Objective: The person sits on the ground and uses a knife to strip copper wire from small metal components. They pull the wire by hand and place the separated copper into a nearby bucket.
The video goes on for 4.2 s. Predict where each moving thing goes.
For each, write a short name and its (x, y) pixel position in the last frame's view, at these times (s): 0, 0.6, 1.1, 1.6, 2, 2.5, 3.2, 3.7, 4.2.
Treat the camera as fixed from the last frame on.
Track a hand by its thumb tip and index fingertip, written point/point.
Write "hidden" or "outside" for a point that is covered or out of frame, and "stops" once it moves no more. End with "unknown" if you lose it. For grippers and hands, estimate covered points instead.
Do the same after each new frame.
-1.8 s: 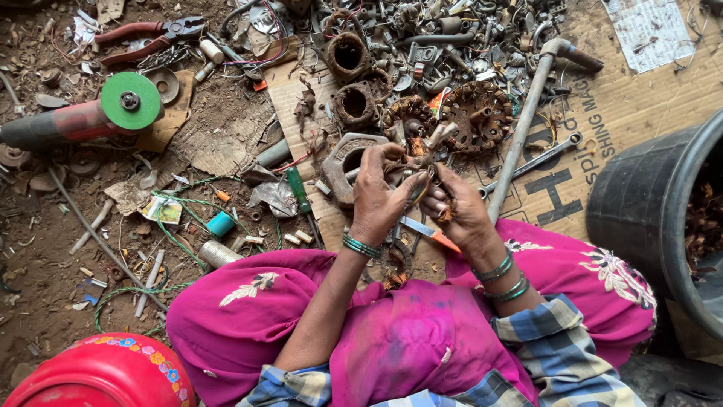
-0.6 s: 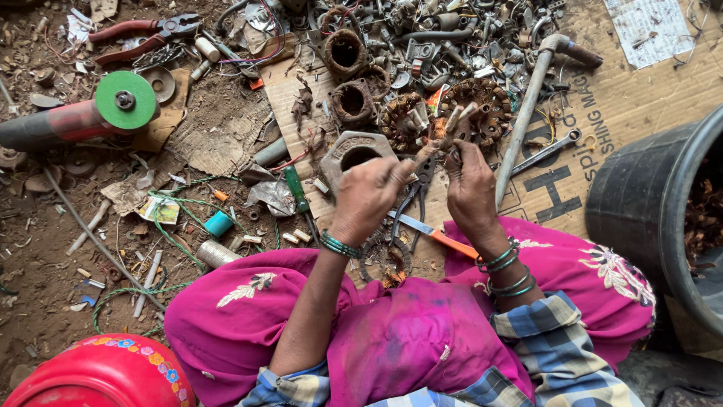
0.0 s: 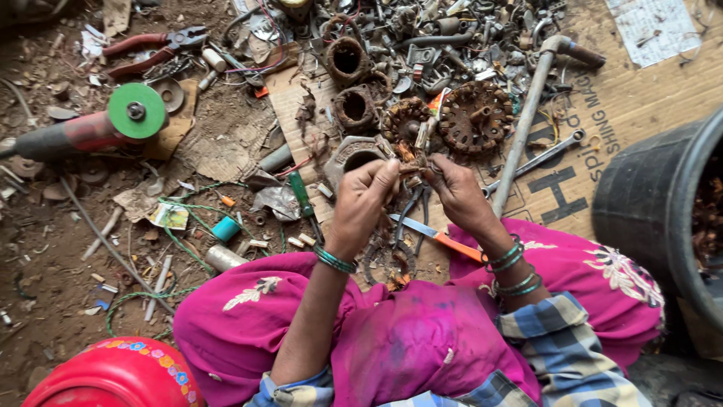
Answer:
tangled copper wire bundle with white sleeves: (416, 156) (406, 164) (391, 180) (395, 169) (392, 172) (376, 161) (381, 160) (434, 201) (466, 167)
left hand: (391, 164)/(395, 193) (404, 168)/(404, 157) (384, 156)/(390, 156) (396, 163)/(393, 155) (386, 154)/(383, 148) (352, 143)/(351, 148) (361, 149)/(374, 152) (415, 174)/(435, 175) (412, 170)/(415, 172)
right hand: (422, 171)/(420, 164) (419, 180)/(417, 194) (394, 193)/(397, 188) (408, 182)/(408, 166) (398, 193)/(402, 185) (395, 205)/(382, 194) (422, 172)/(420, 166) (449, 149)/(449, 141) (528, 138)/(528, 129)

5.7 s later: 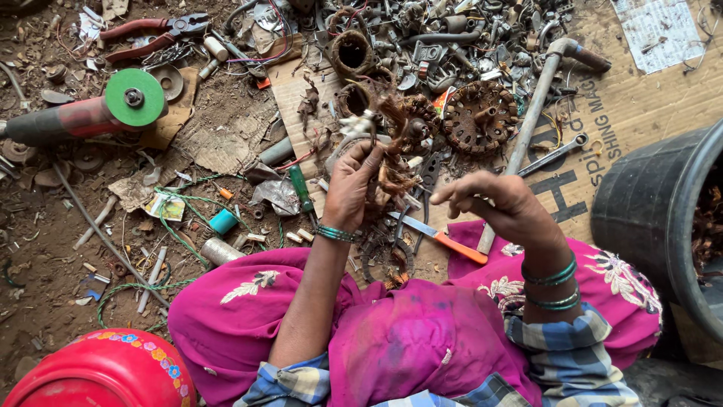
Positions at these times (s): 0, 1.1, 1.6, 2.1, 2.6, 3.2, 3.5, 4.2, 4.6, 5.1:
tangled copper wire bundle with white sleeves: (382, 141) (363, 144) (373, 134) (397, 150) (414, 162) (395, 152) (399, 152) (408, 151) (430, 170) (399, 170)
left hand: (376, 149)/(384, 148) (354, 148)/(341, 140) (371, 143)/(365, 143) (396, 149)/(382, 148) (424, 178)/(415, 158) (397, 151)/(402, 148) (399, 154)/(403, 147) (407, 160)/(407, 158) (426, 190)/(416, 184) (391, 155)/(394, 164)
right hand: (459, 206)/(450, 197) (464, 157)/(460, 153) (469, 161)/(459, 153) (421, 180)/(418, 172) (449, 158)/(449, 153) (470, 153)/(474, 145) (474, 153)/(455, 152) (496, 137)/(495, 138) (502, 140)/(503, 139) (441, 176)/(429, 179)

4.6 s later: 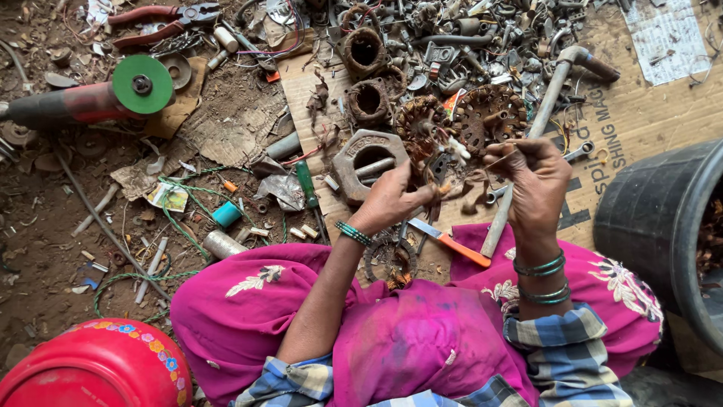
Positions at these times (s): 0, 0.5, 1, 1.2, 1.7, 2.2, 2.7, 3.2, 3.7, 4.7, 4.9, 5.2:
tangled copper wire bundle with white sleeves: (438, 170) (408, 168) (443, 190) (429, 196) (377, 158) (390, 165) (393, 153) (415, 158) stops
left hand: (433, 190)/(423, 184) (401, 153)/(402, 162) (442, 195)/(437, 187) (431, 181)/(434, 175) (361, 142)/(370, 158) (385, 142)/(384, 159) (390, 143)/(387, 138) (413, 155)/(409, 149) (416, 159)/(409, 162) (415, 152)/(405, 150) stops
right hand: (514, 143)/(514, 141) (451, 176)/(439, 178) (498, 154)/(490, 157) (477, 154)/(469, 156) (482, 156)/(490, 136) (508, 141)/(508, 135) (475, 159)/(465, 144) (433, 179)/(429, 172) (423, 199)/(426, 186) (421, 189)/(423, 180) (429, 184)/(431, 174) (420, 195)/(420, 184)

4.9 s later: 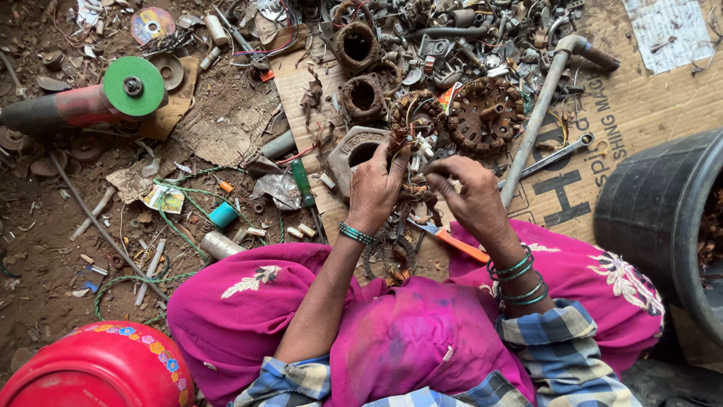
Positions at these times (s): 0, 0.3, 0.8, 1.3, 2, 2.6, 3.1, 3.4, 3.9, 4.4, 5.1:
tangled copper wire bundle with white sleeves: (411, 158) (412, 158) (408, 159) (408, 162) (387, 176) (394, 197) (410, 183) (412, 186) (391, 174) (340, 150) (346, 137)
left hand: (408, 149)/(400, 152) (410, 151)/(399, 147) (404, 149)/(391, 151) (399, 155)/(383, 143) (373, 160)/(380, 159) (359, 173)/(383, 179) (405, 164)/(416, 179) (415, 172)/(411, 183) (388, 150)/(392, 167) (341, 140)/(323, 116) (341, 128)/(339, 133)
right hand: (426, 181)/(428, 171) (417, 192)/(417, 181) (434, 204)/(438, 196) (440, 171)/(433, 189) (402, 271)/(416, 263) (439, 203)/(442, 190) (428, 205)/(411, 206) (433, 208)/(423, 209) (450, 201)/(440, 196) (440, 188)/(437, 190) (409, 247)/(421, 248)

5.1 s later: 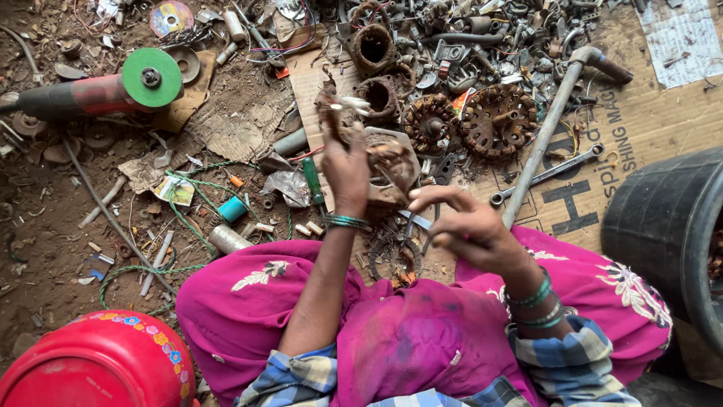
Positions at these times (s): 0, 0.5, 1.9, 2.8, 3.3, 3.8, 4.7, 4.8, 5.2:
tangled copper wire bundle with white sleeves: (359, 136) (380, 138) (364, 137) (361, 140) (380, 146) (367, 138) (380, 147) (373, 145) (387, 151)
orange-handled knife: (423, 223) (423, 223) (447, 228) (483, 163) (463, 153) (419, 177) (416, 185) (409, 181) (419, 176)
left hand: (355, 126)/(352, 131) (376, 132)/(357, 128) (358, 121)/(367, 144) (363, 128)/(372, 128) (381, 139)/(380, 126) (368, 138)/(366, 125) (390, 150)/(387, 144) (387, 148)/(381, 140) (394, 152)/(403, 149)
right hand: (423, 246)/(434, 248) (450, 212)/(450, 240) (460, 230)/(469, 225) (508, 167)/(483, 167) (465, 174)/(468, 156) (416, 199)/(427, 154) (416, 207)/(422, 163) (411, 209)/(417, 165) (417, 204)/(426, 165)

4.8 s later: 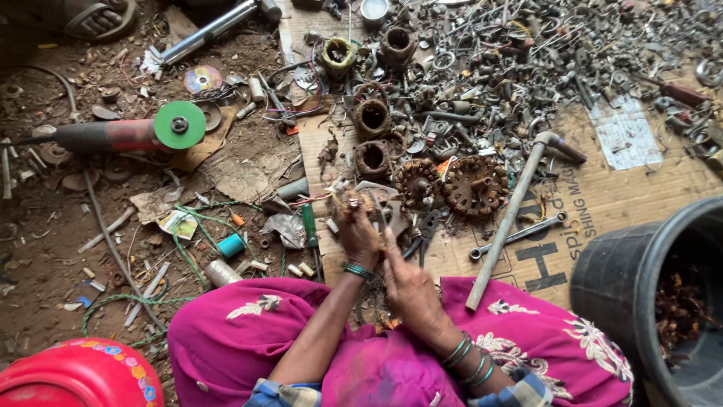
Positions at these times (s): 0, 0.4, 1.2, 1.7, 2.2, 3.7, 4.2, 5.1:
tangled copper wire bundle with white sleeves: (356, 203) (367, 210) (360, 207) (369, 213) (347, 202) (357, 205) (368, 215) (338, 206)
orange-handled knife: (386, 235) (396, 232) (388, 248) (397, 234) (397, 239) (386, 254) (393, 242) (398, 248)
left hand: (368, 207)/(363, 199) (374, 211)/(382, 209) (394, 231)/(371, 214) (377, 217)/(381, 211) (334, 193)/(356, 204) (386, 215)/(364, 206) (377, 215)/(379, 217) (327, 199)/(345, 200)
right hand: (387, 261)/(394, 222) (393, 257)/(402, 223) (389, 261)/(397, 223) (390, 257)/(402, 218) (400, 261)/(409, 221) (386, 261)/(395, 225) (388, 256)/(400, 219) (397, 267)/(403, 229)

